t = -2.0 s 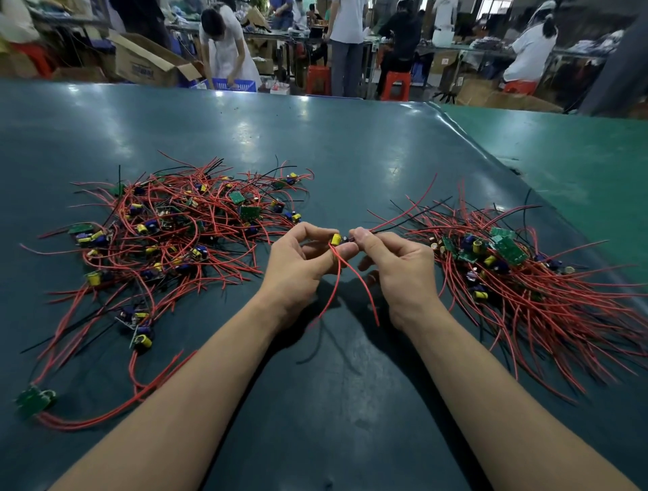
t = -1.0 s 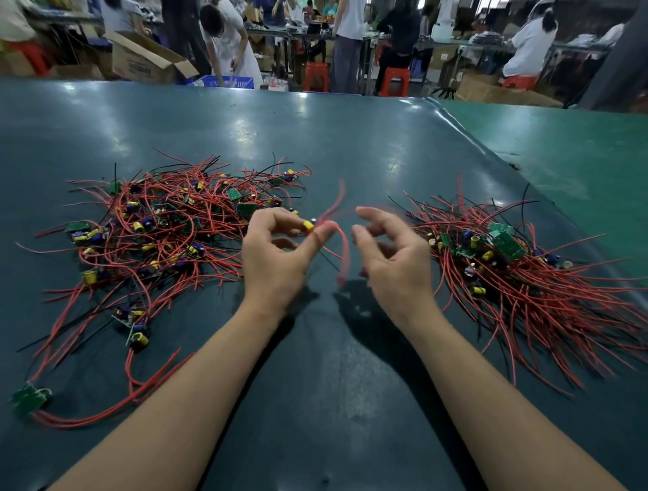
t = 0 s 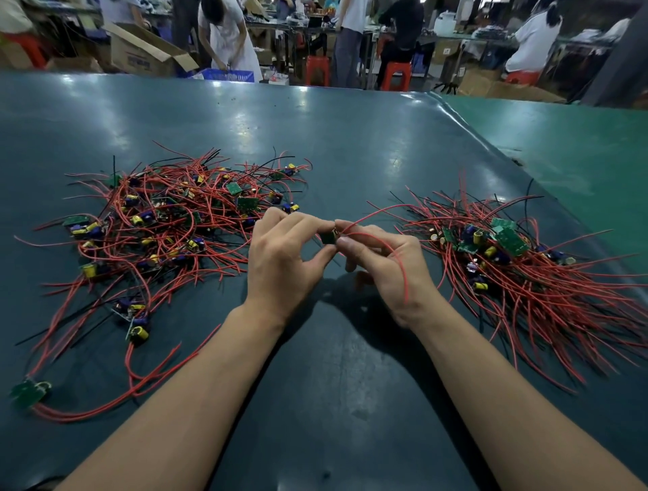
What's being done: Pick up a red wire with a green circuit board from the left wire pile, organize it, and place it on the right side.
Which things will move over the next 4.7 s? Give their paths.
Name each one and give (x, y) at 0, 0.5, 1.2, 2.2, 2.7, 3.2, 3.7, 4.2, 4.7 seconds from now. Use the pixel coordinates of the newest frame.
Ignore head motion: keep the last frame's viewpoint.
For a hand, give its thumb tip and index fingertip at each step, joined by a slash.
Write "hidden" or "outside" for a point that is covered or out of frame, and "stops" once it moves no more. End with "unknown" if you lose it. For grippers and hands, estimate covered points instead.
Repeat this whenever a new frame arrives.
green circuit board with red wires: (329, 236) (334, 239) (294, 206) (306, 201) (355, 222) (517, 241) stops
left hand: (336, 243)/(327, 229) (339, 241)/(326, 236) (305, 209)/(296, 201) (297, 199)/(300, 202) (327, 208)/(334, 231) (242, 228)/(223, 210) (235, 228)/(226, 200) (339, 234)/(343, 200) (353, 237)/(335, 257)
right hand: (340, 239)/(336, 227) (367, 212)/(368, 228) (478, 186)/(439, 194) (427, 195)/(415, 199) (343, 229)/(346, 230) (430, 196)/(401, 216) (417, 200)/(392, 222) (364, 207)/(340, 226) (376, 210)/(361, 210)

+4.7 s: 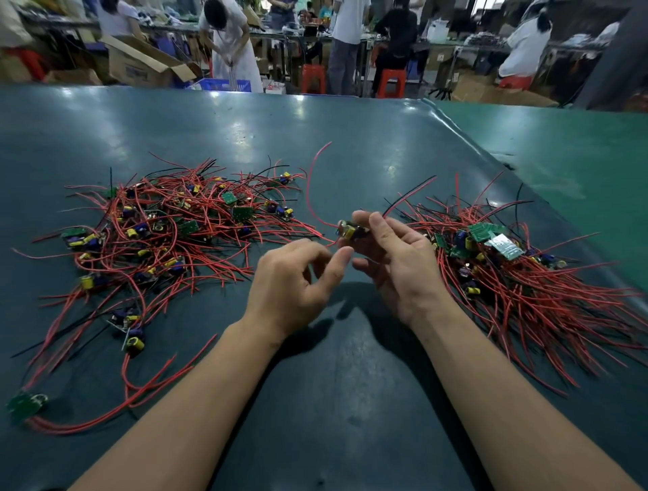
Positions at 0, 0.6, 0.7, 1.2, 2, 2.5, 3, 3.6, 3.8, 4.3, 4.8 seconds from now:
green circuit board with red wires: (351, 231) (340, 235) (340, 241) (343, 233) (320, 223) (292, 219) (326, 239) (338, 256) (329, 264) (318, 258) (324, 267)
left hand: (345, 245)/(328, 264) (324, 230)/(332, 221) (324, 232)/(341, 226) (292, 201)/(316, 236) (329, 231)/(326, 214) (298, 217)/(288, 214) (340, 243)/(333, 213) (349, 265)/(346, 247) (351, 262)/(352, 253) (336, 251)/(336, 256) (344, 258)/(339, 264)
right hand: (367, 217)/(353, 218) (349, 232)/(342, 244) (347, 236)/(346, 252) (366, 222)/(356, 235) (402, 206)/(390, 218) (397, 209)/(385, 219) (344, 236)/(335, 226) (373, 217)/(364, 228) (365, 221)/(356, 236) (337, 245)/(326, 242) (382, 218)/(375, 234)

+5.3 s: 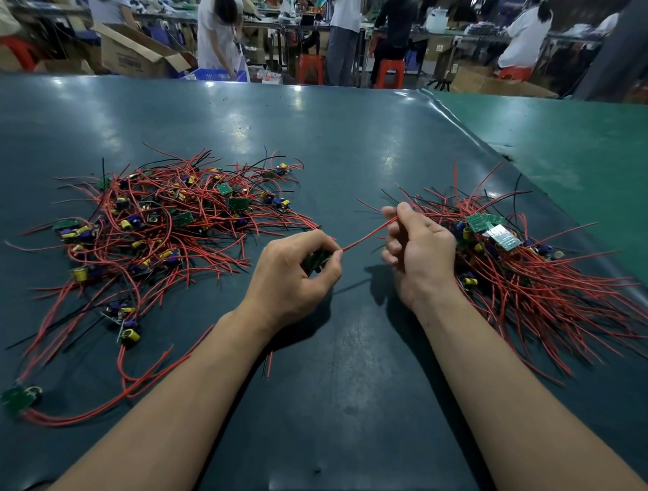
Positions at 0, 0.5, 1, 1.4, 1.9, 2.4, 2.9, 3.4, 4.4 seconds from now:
green circuit board with red wires: (316, 260) (319, 261) (295, 242) (317, 258) (302, 249) (315, 230) (334, 218) (272, 189) hidden
left hand: (338, 251)/(336, 257) (340, 252)/(338, 258) (314, 226)/(314, 235) (337, 245)/(333, 249) (327, 233)/(332, 240) (303, 207)/(313, 216) (333, 228)/(315, 218) (274, 197)/(268, 201) (234, 227)/(217, 202)
right hand: (399, 206)/(384, 214) (408, 211)/(403, 203) (404, 199)/(390, 212) (356, 218)/(351, 227) (443, 198)/(423, 208) (311, 250)/(311, 243) (350, 214)/(340, 232) (416, 209)/(404, 214) (423, 204)/(400, 222)

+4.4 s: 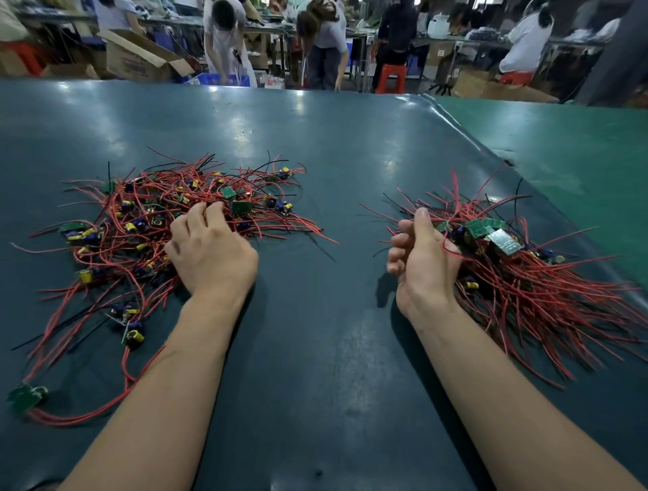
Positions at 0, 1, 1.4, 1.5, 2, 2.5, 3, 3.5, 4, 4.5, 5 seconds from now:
green circuit board with red wires: hidden (284, 262) (339, 230) (340, 227) (342, 259) (345, 256) (350, 229) (336, 233) (339, 233) (333, 240) (336, 246)
green circuit board with red wires: hidden (236, 261) (266, 234) (267, 224) (270, 210) (188, 219) (187, 245) stops
left hand: (237, 231)/(221, 206) (362, 257)/(368, 248) (332, 221)/(338, 259) (302, 202)/(323, 240) (276, 197)/(297, 198) (197, 211)/(206, 216) (293, 209)/(304, 225) (332, 238)/(336, 231) (331, 237)/(331, 226) (330, 245)/(327, 242) (331, 249)/(327, 249)
right hand: (424, 208)/(401, 226) (333, 262)/(321, 245) (384, 206)/(372, 206) (390, 203)/(379, 204) (353, 229)/(368, 214) (343, 257)/(356, 232) (345, 239)/(354, 229) (339, 241)/(337, 232) (348, 229)/(348, 229) (382, 210)/(375, 224) (403, 215)/(407, 199)

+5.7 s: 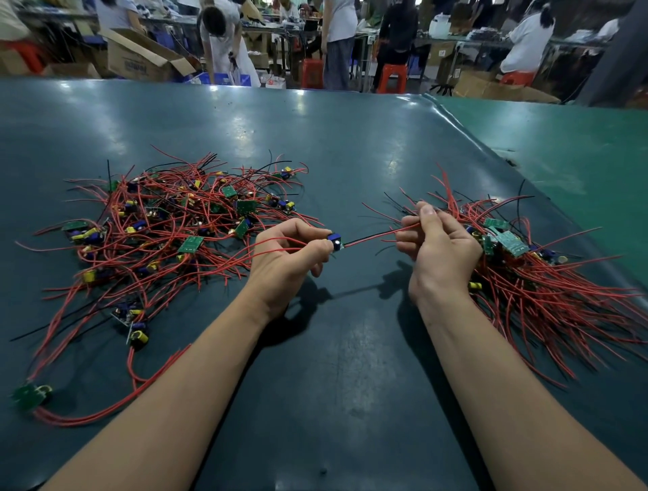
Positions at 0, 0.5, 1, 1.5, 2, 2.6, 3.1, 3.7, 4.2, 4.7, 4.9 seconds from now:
green circuit board with red wires: (334, 242) (334, 241) (295, 212) (337, 262) (338, 276) (332, 258) (336, 275) (330, 255) (382, 210) (492, 223) (492, 223)
left hand: (332, 244)/(330, 243) (332, 245)/(327, 242) (280, 198)/(286, 210) (351, 235)/(353, 258) (345, 263)/(349, 274) (337, 243)/(343, 251) (342, 263)/(345, 273) (335, 232)/(351, 227) (334, 232)/(344, 223) (276, 214)/(279, 208) (249, 236)/(240, 219)
right hand: (428, 208)/(415, 210) (377, 215)/(366, 224) (410, 210)/(400, 224) (342, 235)/(343, 254) (385, 212)/(394, 224) (408, 201)/(394, 214) (368, 218)/(370, 228) (337, 234)/(334, 268) (382, 206)/(380, 233) (458, 208)/(438, 217) (434, 211)/(414, 219)

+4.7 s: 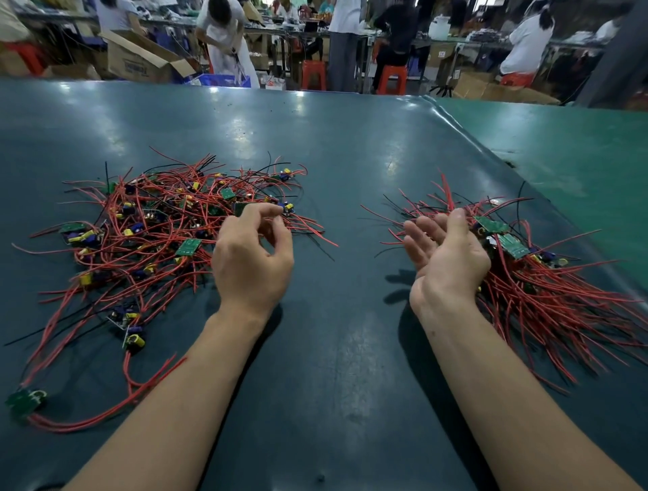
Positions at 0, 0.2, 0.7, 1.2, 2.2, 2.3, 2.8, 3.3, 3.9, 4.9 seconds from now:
green circuit board with red wires: (239, 232) (239, 232) (239, 232) (266, 210) (333, 243) (335, 242) (339, 243) (318, 231) (331, 232) (329, 242)
left hand: (274, 216)/(278, 210) (247, 239)/(238, 221) (230, 245)/(225, 229) (268, 215)/(263, 199) (341, 252)/(331, 240) (344, 250)/(334, 241) (346, 253)/(336, 243) (327, 238)/(314, 233) (332, 240)/(326, 229) (349, 245)/(330, 232)
right hand: (457, 210)/(437, 219) (433, 214)/(413, 221) (408, 217)/(397, 221) (373, 222)/(362, 232) (351, 225)/(339, 228) (362, 219)/(350, 231) (418, 204)/(398, 218) (453, 206)/(424, 212) (397, 206)/(384, 216) (352, 220)/(341, 227)

